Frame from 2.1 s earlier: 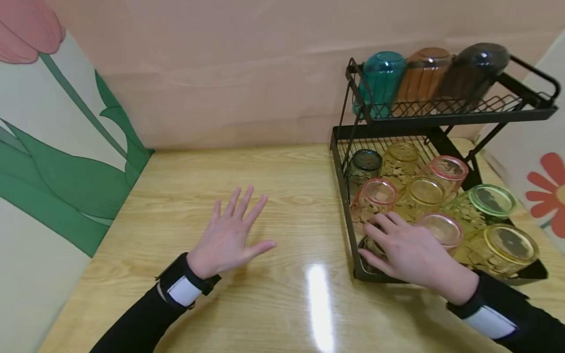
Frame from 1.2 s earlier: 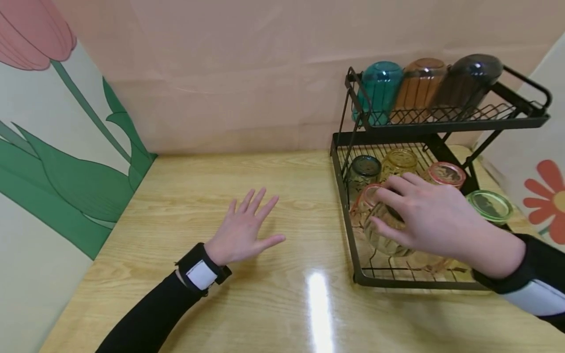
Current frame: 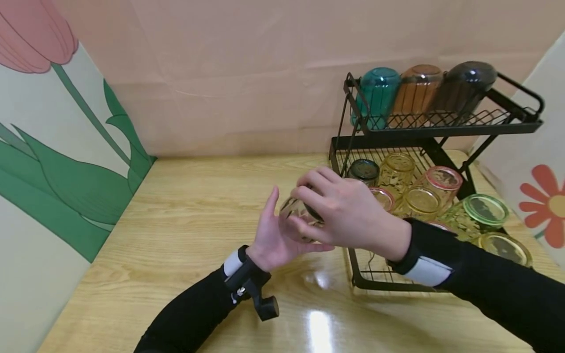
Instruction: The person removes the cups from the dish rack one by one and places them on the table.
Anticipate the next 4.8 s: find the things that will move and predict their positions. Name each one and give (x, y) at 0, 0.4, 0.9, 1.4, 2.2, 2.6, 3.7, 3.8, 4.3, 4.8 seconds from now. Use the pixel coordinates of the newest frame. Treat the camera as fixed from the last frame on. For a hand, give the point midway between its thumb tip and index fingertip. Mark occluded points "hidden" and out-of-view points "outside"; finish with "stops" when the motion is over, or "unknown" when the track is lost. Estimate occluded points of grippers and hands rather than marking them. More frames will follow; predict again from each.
smoky gray glass cup: (302, 214) (295, 222) (283, 224) (235, 204) (210, 183) (210, 185) (206, 183) stops
pink glass cup: (431, 234) (431, 234) (431, 234) (431, 234) (431, 234) (431, 234) (431, 234) (431, 234) (431, 234) (416, 248)
left hand: (312, 192) (309, 201) (291, 207) (253, 185) (233, 166) (231, 170) (254, 179) (257, 182) (269, 195) (274, 203)
right hand: (308, 207) (302, 212) (312, 222) (334, 218) (357, 224) (377, 234) (421, 232) (421, 235) (423, 244) (421, 242)

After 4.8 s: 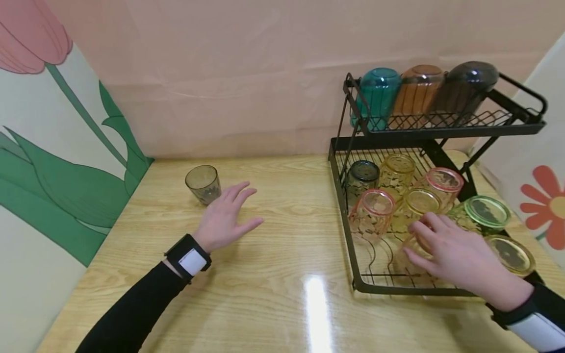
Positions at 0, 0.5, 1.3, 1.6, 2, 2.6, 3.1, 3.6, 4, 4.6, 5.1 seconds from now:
pink glass cup: (418, 253) (417, 254) (424, 237) (407, 233) (365, 238) (316, 233) (309, 234) (302, 236) (278, 227) (252, 187) (242, 178)
left hand: (273, 205) (274, 212) (275, 218) (278, 213) (287, 200) (309, 198) (327, 208) (318, 213) (287, 206) (279, 171) (270, 167)
right hand: (422, 244) (424, 241) (425, 221) (406, 222) (368, 225) (322, 221) (314, 232) (310, 234) (345, 235) (377, 230) (388, 232)

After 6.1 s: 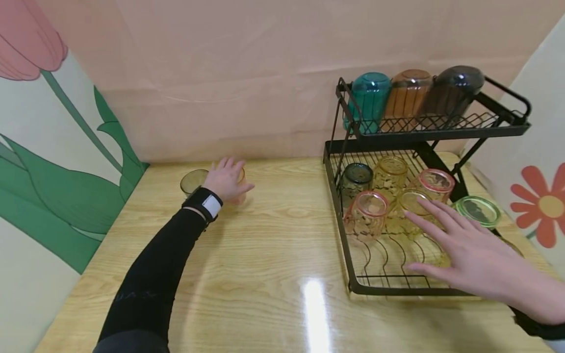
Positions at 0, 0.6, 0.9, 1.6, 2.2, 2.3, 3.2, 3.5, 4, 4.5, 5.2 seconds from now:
yellow glass cup: (480, 256) (480, 256) (480, 256) (457, 256) (452, 253) (450, 249) (455, 203) (407, 203) (338, 218) (306, 210) (292, 216)
left hand: (264, 174) (273, 189) (284, 201) (287, 212) (291, 216) (292, 217) (292, 213) (299, 206) (297, 186) (292, 191) (312, 193)
right hand: (421, 239) (464, 233) (474, 241) (470, 247) (471, 240) (477, 237) (480, 190) (425, 194) (353, 198) (319, 194) (302, 203)

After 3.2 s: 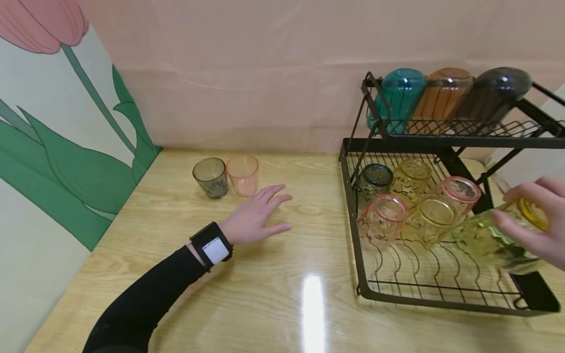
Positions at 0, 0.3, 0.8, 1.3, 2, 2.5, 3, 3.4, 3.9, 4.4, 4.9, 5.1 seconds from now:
yellow glass cup: (517, 227) (459, 222) (383, 232) (341, 220) (318, 222) (300, 214) (283, 203) (275, 178) stops
left hand: (305, 211) (314, 205) (314, 184) (308, 189) (330, 194) (307, 190) (314, 204) (307, 173) (308, 172) (310, 170) (315, 199) (311, 209)
right hand: (518, 206) (455, 205) (377, 204) (340, 197) (320, 204) (356, 207) (382, 230) (396, 231) (399, 234) (406, 233) (447, 211) (466, 201)

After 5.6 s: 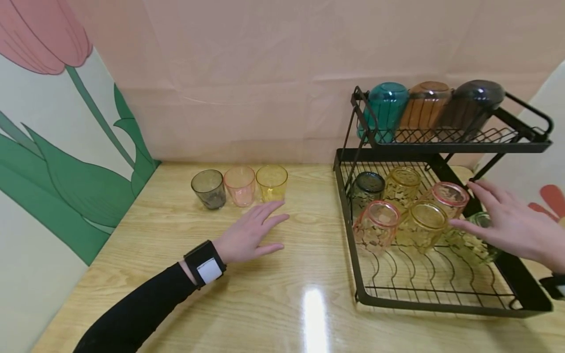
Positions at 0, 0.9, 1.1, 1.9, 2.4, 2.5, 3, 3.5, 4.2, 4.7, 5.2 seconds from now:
green glass cup: (472, 237) (470, 237) (470, 236) (479, 222) (471, 220) (459, 222) (381, 220) (329, 228) (315, 233) (312, 212) (306, 197)
left hand: (300, 231) (294, 232) (293, 232) (293, 231) (294, 229) (296, 225) (317, 202) (329, 203) (331, 215) (318, 189) (340, 185)
right hand: (477, 202) (474, 229) (471, 229) (484, 199) (469, 196) (457, 200) (389, 204) (335, 226) (318, 234) (373, 220) (414, 227)

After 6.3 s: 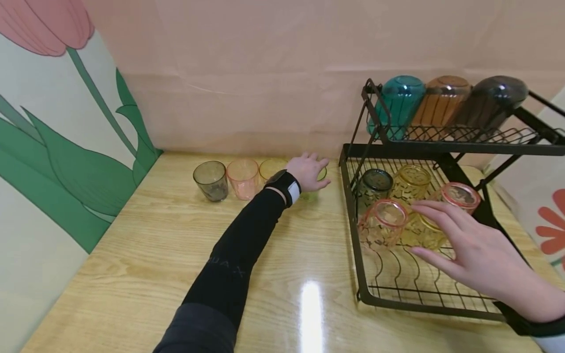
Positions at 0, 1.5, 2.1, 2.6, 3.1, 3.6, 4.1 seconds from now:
yellow glass cup: (424, 228) (424, 228) (424, 228) (424, 221) (428, 217) (437, 210) (430, 216)
left hand: (344, 171) (301, 221) (294, 228) (293, 230) (292, 230) (293, 230) (305, 205)
right hand: (428, 231) (427, 213) (422, 223) (423, 222) (435, 213) (446, 205) (429, 206)

